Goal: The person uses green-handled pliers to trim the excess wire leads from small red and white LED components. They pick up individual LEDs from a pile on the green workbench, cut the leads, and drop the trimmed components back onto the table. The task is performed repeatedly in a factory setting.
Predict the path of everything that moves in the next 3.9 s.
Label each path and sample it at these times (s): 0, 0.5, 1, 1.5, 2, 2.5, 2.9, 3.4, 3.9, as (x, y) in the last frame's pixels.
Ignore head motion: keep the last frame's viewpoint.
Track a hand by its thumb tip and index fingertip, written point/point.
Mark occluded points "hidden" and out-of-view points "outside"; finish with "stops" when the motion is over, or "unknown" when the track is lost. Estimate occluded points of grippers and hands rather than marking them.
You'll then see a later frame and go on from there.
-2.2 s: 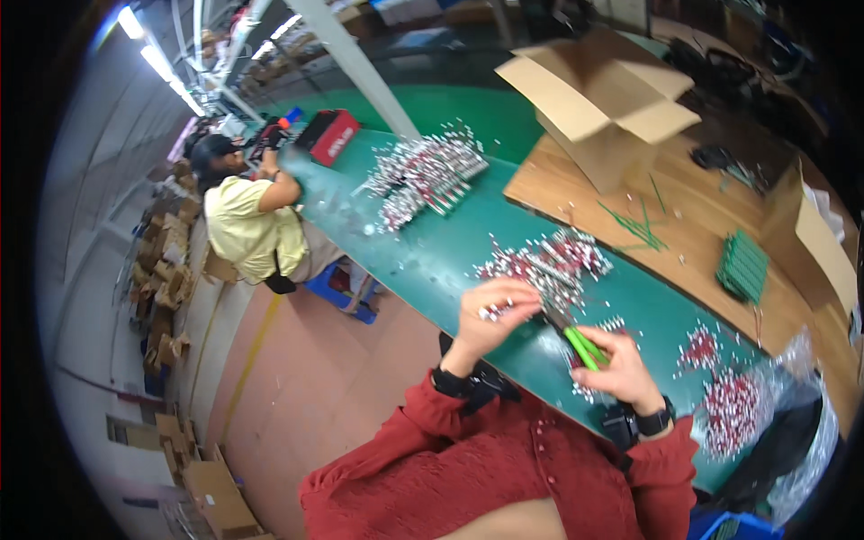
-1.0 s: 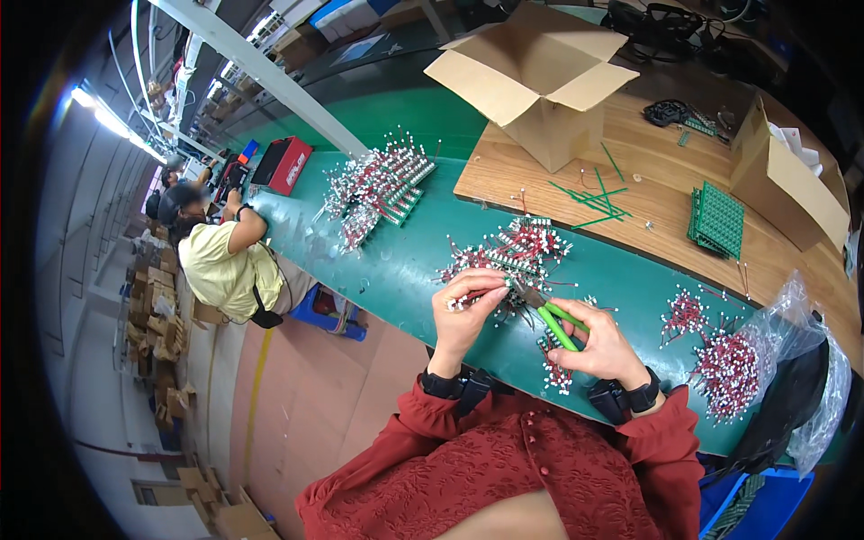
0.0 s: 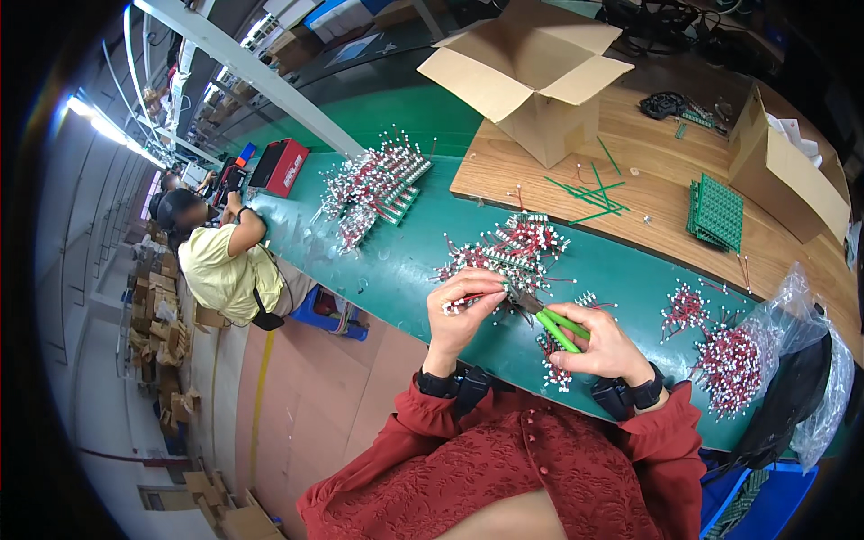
green-handled pliers: (541, 313) (559, 300) (539, 304) (539, 309) (556, 306) (539, 301) (542, 303) (542, 317) (543, 303)
strip of LED components with red wires: (481, 294) (455, 278) (477, 287) (480, 291) (468, 279) (471, 284) (482, 285) (477, 290) (465, 279)
left hand: (501, 295)/(499, 288) (466, 277)/(462, 269) (498, 289)/(492, 282) (501, 293)/(497, 284) (482, 280)/(479, 274) (491, 283)/(485, 270) (503, 286)/(500, 274) (496, 293)/(490, 285) (484, 280)/(479, 268)
right hand: (555, 360)/(546, 312) (576, 348)/(549, 315) (549, 354)/(548, 300) (552, 356)/(546, 308) (572, 353)/(542, 318) (550, 349)/(554, 295) (551, 354)/(549, 302) (558, 365)/(536, 325) (554, 351)/(553, 297)

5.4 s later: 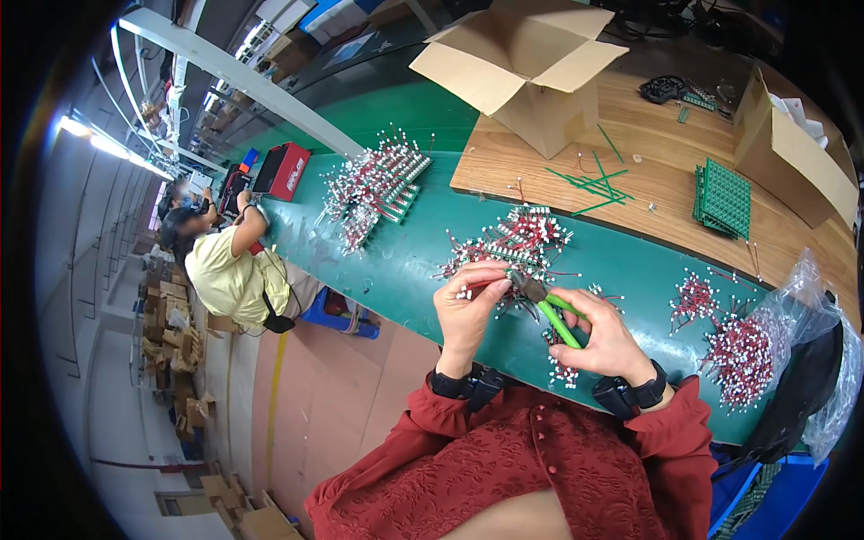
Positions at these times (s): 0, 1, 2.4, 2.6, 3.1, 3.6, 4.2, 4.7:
strip of LED components with red wires: (485, 282) (482, 288) (441, 273) (448, 271) (482, 281) (485, 286) (458, 271) (479, 279)
left hand: (504, 283)/(501, 274) (501, 290)/(497, 282) (462, 267)/(456, 260) (466, 268)/(461, 260) (501, 283)/(498, 272) (502, 287)/(500, 279) (477, 276)/(473, 268) (493, 280)/(489, 270)
right hand: (557, 353)/(554, 297) (559, 356)/(553, 304) (565, 343)/(566, 288) (563, 339)/(566, 283) (556, 354)/(551, 298) (556, 355)/(550, 308) (565, 352)/(545, 311) (568, 332)/(569, 280)

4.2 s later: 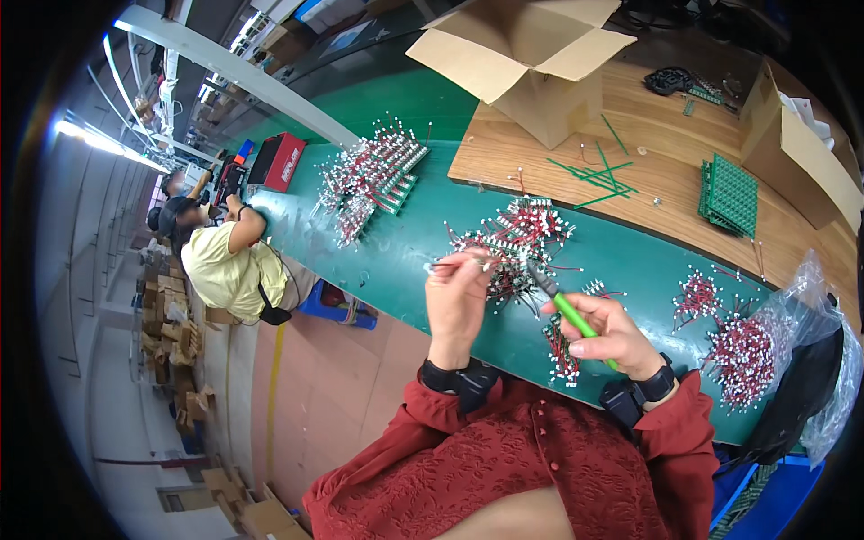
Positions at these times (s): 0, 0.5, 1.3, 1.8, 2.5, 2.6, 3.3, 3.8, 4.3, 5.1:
green-handled pliers: (559, 298) (553, 287) (546, 300) (548, 307) (554, 284) (555, 284) (543, 310) (558, 286) stops
strip of LED components with red wires: (456, 266) (477, 274) (488, 280) (480, 273) (474, 270) (474, 269) (482, 288) hidden hidden hidden
left hand: (476, 271)/(472, 263) (492, 275)/(488, 265) (501, 281)/(500, 272) (483, 275)/(479, 267) (489, 270)/(487, 259) (490, 269)/(488, 258) (499, 290)/(497, 281) (464, 270)/(461, 250) (498, 255)/(493, 230) (488, 267)/(477, 262)
right hand: (566, 351)/(546, 308) (569, 330)/(571, 276) (558, 350)/(552, 296) (568, 356)/(539, 315) (566, 338)/(568, 282) (567, 338)/(568, 281) (557, 362)/(542, 315) (571, 335)/(572, 277) (583, 325)/(579, 273) (579, 324)/(580, 271)

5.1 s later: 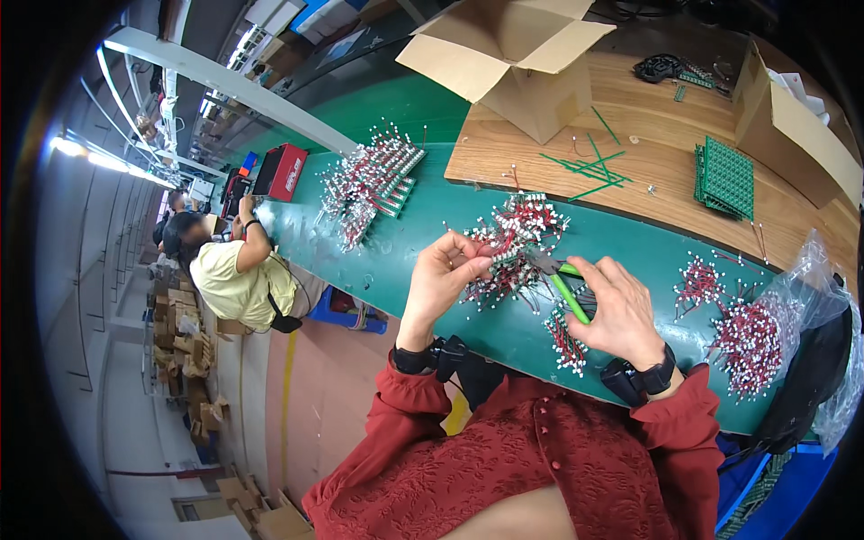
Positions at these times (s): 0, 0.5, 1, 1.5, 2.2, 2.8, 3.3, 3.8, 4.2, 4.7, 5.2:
green-handled pliers: (558, 273) (550, 279) (545, 284) (554, 276) (561, 285) (553, 283) (551, 291) (559, 295) (555, 302) (548, 296) (553, 283)
strip of LED components with red wires: (493, 254) (469, 258) (492, 268) (487, 267) (500, 277) (482, 273) (479, 283) (485, 288) (479, 292) (464, 280) (466, 276)
left hand: (486, 263)/(475, 259) (475, 270)/(465, 245) (502, 270)/(502, 249) (496, 291)/(491, 249) (515, 294)/(516, 250) (505, 278)/(493, 254) (506, 281)/(500, 268) (517, 281)/(510, 269) (511, 285)/(510, 277) (489, 275)/(491, 265) (493, 276)/(489, 261)
right hand: (579, 315)/(577, 263) (568, 325)/(565, 268) (559, 333)/(558, 273) (564, 327)/(565, 265) (567, 337)/(563, 274) (560, 338)/(558, 273) (560, 343)/(555, 279) (569, 349)/(560, 298) (570, 353)/(551, 308) (570, 349)/(540, 306) (568, 333)/(561, 276)

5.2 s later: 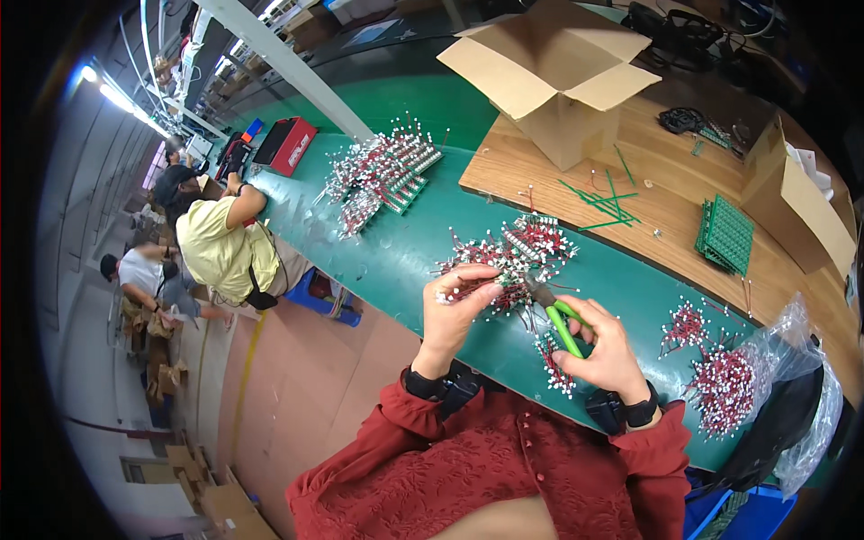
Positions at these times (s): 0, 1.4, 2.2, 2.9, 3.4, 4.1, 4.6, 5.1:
green-handled pliers: (553, 306) (544, 315) (542, 325) (542, 313) (542, 316) (540, 325) (546, 305) (540, 313)
right hand: (560, 356)/(562, 301) (549, 364)/(550, 309) (551, 375)/(539, 328) (550, 364)/(551, 306) (546, 367)/(544, 313) (549, 379)/(530, 333) (548, 353)/(557, 297) (540, 363)/(542, 309)

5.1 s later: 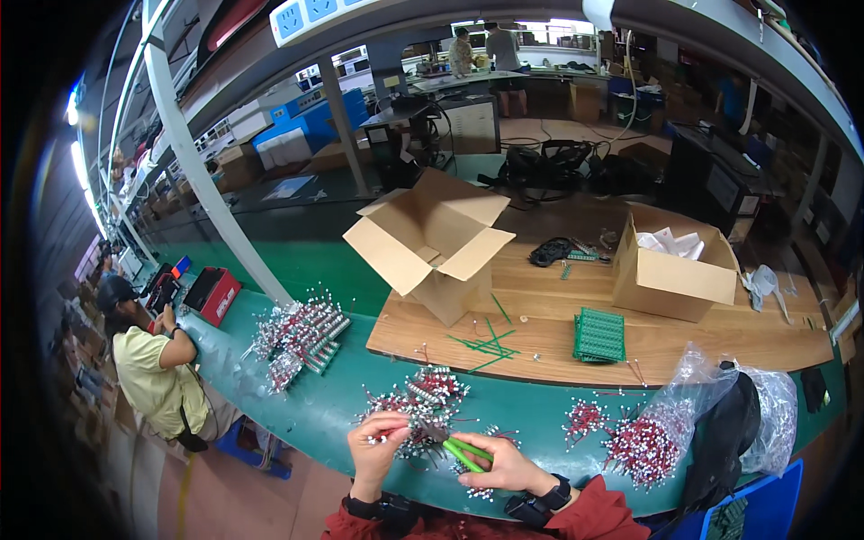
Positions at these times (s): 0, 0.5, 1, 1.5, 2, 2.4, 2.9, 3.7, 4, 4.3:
strip of LED components with red wires: (387, 435) (395, 434) (402, 433) (378, 418) (398, 423) (399, 422) (395, 418) (409, 428) (406, 431) (383, 419)
left hand: (409, 430)/(405, 424) (413, 432)/(408, 425) (418, 433)/(412, 423) (393, 420)/(389, 411) (412, 424)/(407, 418) (411, 421)/(409, 414) (402, 420)/(398, 416) (419, 428)/(415, 421) (416, 432)/(412, 426) (394, 417)/(394, 408)
right hand: (458, 479)/(450, 438) (459, 484)/(449, 442) (463, 482)/(455, 442) (469, 481)/(451, 446) (472, 465)/(466, 423) (465, 474)/(460, 433) (467, 480)/(447, 447) (467, 476)/(458, 438) (469, 482)/(456, 449) (467, 466)/(467, 422)

